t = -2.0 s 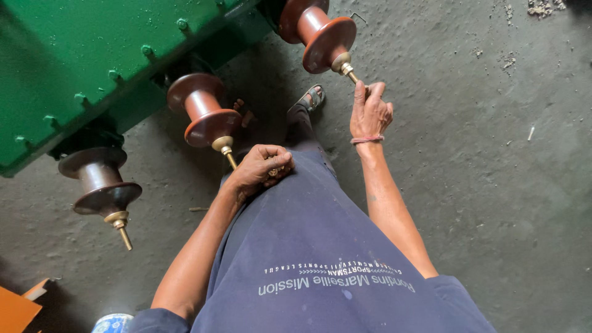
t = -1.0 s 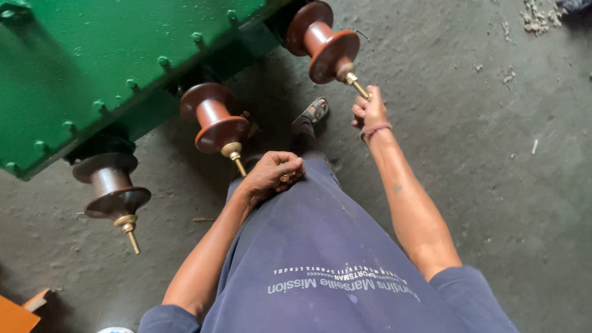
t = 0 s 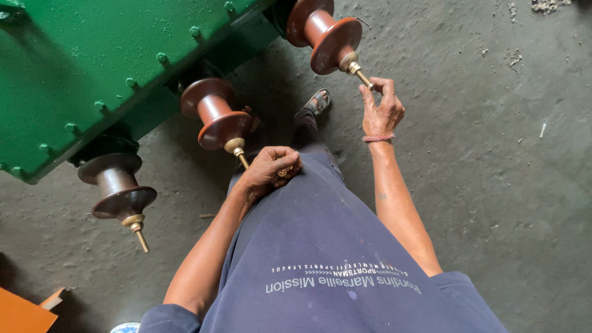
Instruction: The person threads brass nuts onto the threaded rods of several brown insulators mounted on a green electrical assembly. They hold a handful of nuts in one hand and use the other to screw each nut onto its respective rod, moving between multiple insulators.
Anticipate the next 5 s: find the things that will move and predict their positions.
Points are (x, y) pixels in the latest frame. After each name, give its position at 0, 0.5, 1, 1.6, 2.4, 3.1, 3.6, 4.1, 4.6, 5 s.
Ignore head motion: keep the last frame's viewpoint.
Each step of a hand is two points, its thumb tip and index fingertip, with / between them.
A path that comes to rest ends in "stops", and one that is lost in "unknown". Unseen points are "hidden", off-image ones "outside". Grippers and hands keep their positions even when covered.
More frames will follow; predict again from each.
handful of brass nuts: (283, 172) (283, 171) (285, 171) (287, 170) (298, 144) (294, 148) (299, 154) (283, 156) (283, 153) (285, 152)
brass nut: hidden hidden hidden hidden hidden (306, 141) (318, 137) (375, 96) (376, 92) (376, 88)
left hand: (296, 154)/(297, 166) (296, 151)/(297, 164) (298, 152)/(298, 166) (296, 146)/(301, 164) (294, 120)/(317, 122) (293, 124)/(314, 127) (304, 134)/(316, 133) (285, 131)/(297, 141) (284, 127)/(296, 138) (286, 125)/(298, 136)
right hand: (360, 86)/(375, 82) (365, 81)/(374, 85) (366, 70)/(377, 85) (386, 64)/(382, 77) (309, 142)/(315, 134) (313, 141)/(319, 136) (311, 143)/(322, 133) (368, 98)/(380, 92) (369, 92)/(382, 89) (387, 69)/(371, 96)

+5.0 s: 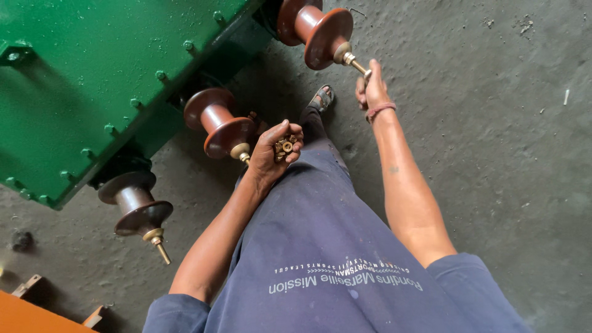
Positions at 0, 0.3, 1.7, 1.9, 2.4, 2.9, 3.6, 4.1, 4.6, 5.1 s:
handful of brass nuts: (285, 146) (282, 146) (282, 154) (284, 155) (285, 153) (286, 154) (288, 153) (286, 147) (305, 177) (280, 199)
brass nut: (367, 74) (368, 70) (364, 57) (366, 58) (371, 59) (367, 54) (371, 52) (359, 50) stops
left hand: (283, 121)/(296, 130) (280, 122)/(292, 130) (279, 127)/(292, 136) (281, 128)/(295, 137) (282, 128)/(295, 135) (283, 127)/(297, 135) (283, 128)/(298, 135) (270, 124)/(295, 124) (297, 153)/(313, 154) (283, 179)/(290, 180)
right hand: (376, 54)/(364, 83) (356, 95)/(371, 80) (371, 42)/(408, 24) (372, 41)/(413, 20) (379, 40)/(416, 17) (369, 54)/(402, 19) (382, 39)/(421, 14) (345, 71)/(351, 65) (316, 181)/(313, 170) (293, 196)/(296, 185)

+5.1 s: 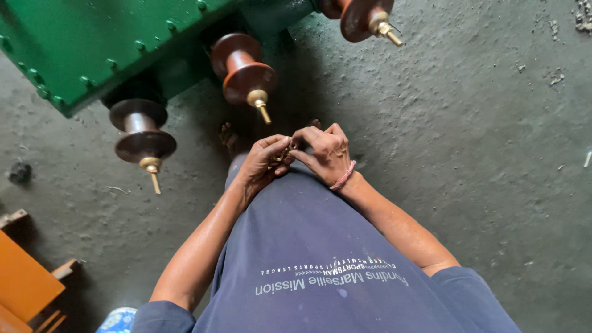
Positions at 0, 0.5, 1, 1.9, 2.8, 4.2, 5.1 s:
handful of brass nuts: (278, 158) (219, 170) (199, 167) (202, 166) (197, 168) (194, 170) (194, 175)
brass nut: (292, 145) (297, 139) (293, 123) (298, 123) hidden (300, 120) (303, 113)
left hand: (286, 139)/(292, 143) (224, 146)/(236, 158) (203, 142)/(217, 156) (206, 143)/(218, 156) (201, 144)/(214, 156) (195, 146)/(209, 158) (194, 152)/(208, 164)
right hand: (291, 151)/(297, 141) (287, 140)/(298, 133) (282, 124)/(294, 120) (285, 128)/(299, 119) (282, 95)/(294, 112) (292, 76)/(318, 81) (293, 101)/(343, 91)

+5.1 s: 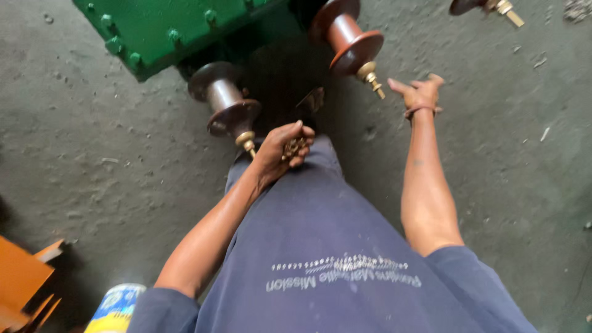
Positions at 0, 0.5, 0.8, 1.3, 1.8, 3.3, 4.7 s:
brass nut: (376, 87) (371, 79) (371, 78) (369, 81) (364, 82) stops
right hand: (383, 74)/(422, 67) (378, 73)/(410, 59) (373, 75)/(409, 60) (373, 79)/(409, 65) (326, 128)/(330, 119) (367, 102)/(379, 98) (359, 109)/(374, 101)

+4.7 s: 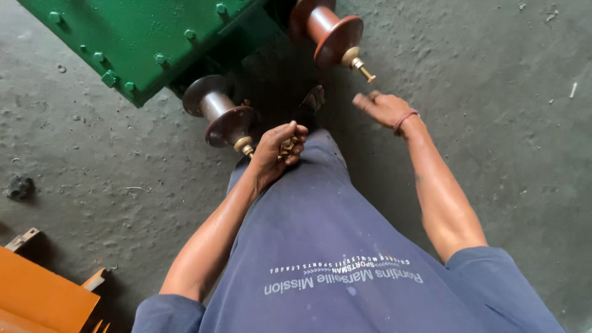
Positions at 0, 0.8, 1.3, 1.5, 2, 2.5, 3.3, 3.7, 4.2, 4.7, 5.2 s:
handful of brass nuts: (288, 147) (279, 153) (282, 146) (287, 144) (284, 143) (282, 149) (282, 145) (283, 146) (285, 149) (282, 168) (250, 187)
brass nut: (371, 79) (368, 80) (367, 81) (366, 81) (371, 82) (366, 80) (359, 73) (358, 71) (360, 69) (362, 66) (370, 63)
left hand: (293, 123)/(303, 133) (279, 128)/(293, 137) (284, 123)/(296, 131) (287, 120)/(298, 130) (284, 118)/(296, 126) (282, 123)/(293, 132) (280, 118)/(296, 127) (281, 121)/(295, 128) (276, 119)/(300, 124) (270, 144)/(296, 145) (238, 162)/(267, 166)
right hand: (360, 93)/(374, 83) (356, 60)/(370, 61) (360, 57)/(369, 72) (372, 53)/(357, 80) (356, 87)/(371, 88) (386, 26)/(392, 39) (362, 74)/(388, 46) (361, 75)/(388, 47) (370, 59)/(391, 43) (364, 56)/(383, 32) (360, 66)/(375, 62)

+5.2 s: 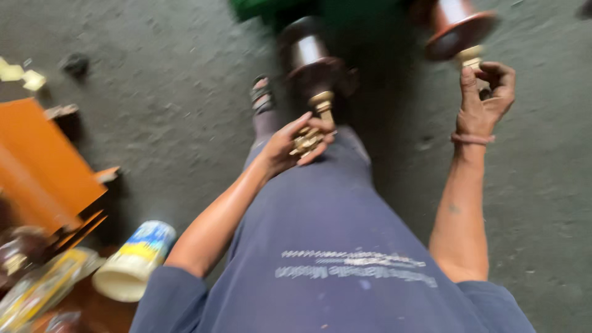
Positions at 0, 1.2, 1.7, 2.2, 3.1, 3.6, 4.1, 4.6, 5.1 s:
handful of brass nuts: (307, 140) (257, 158) (256, 154) (255, 154) (278, 137) (281, 138) (283, 140) (284, 135) (311, 139)
brass nut: hidden (275, 154) (333, 138) (332, 140) (356, 122) (353, 126) (353, 129) (357, 126) (357, 132)
left hand: (307, 113)/(331, 127) (274, 147)/(274, 157) (271, 139)/(275, 153) (271, 139)/(275, 154) (293, 121)/(301, 134) (298, 125)/(302, 139) (301, 127)/(305, 140) (303, 122)/(307, 135) (334, 124)/(332, 139)
right hand: (462, 68)/(480, 70) (272, 160)/(279, 149) (329, 138)/(340, 135) (327, 139)/(338, 138) (360, 115)/(362, 117) (354, 124)/(356, 123) (357, 126)/(359, 121) stops

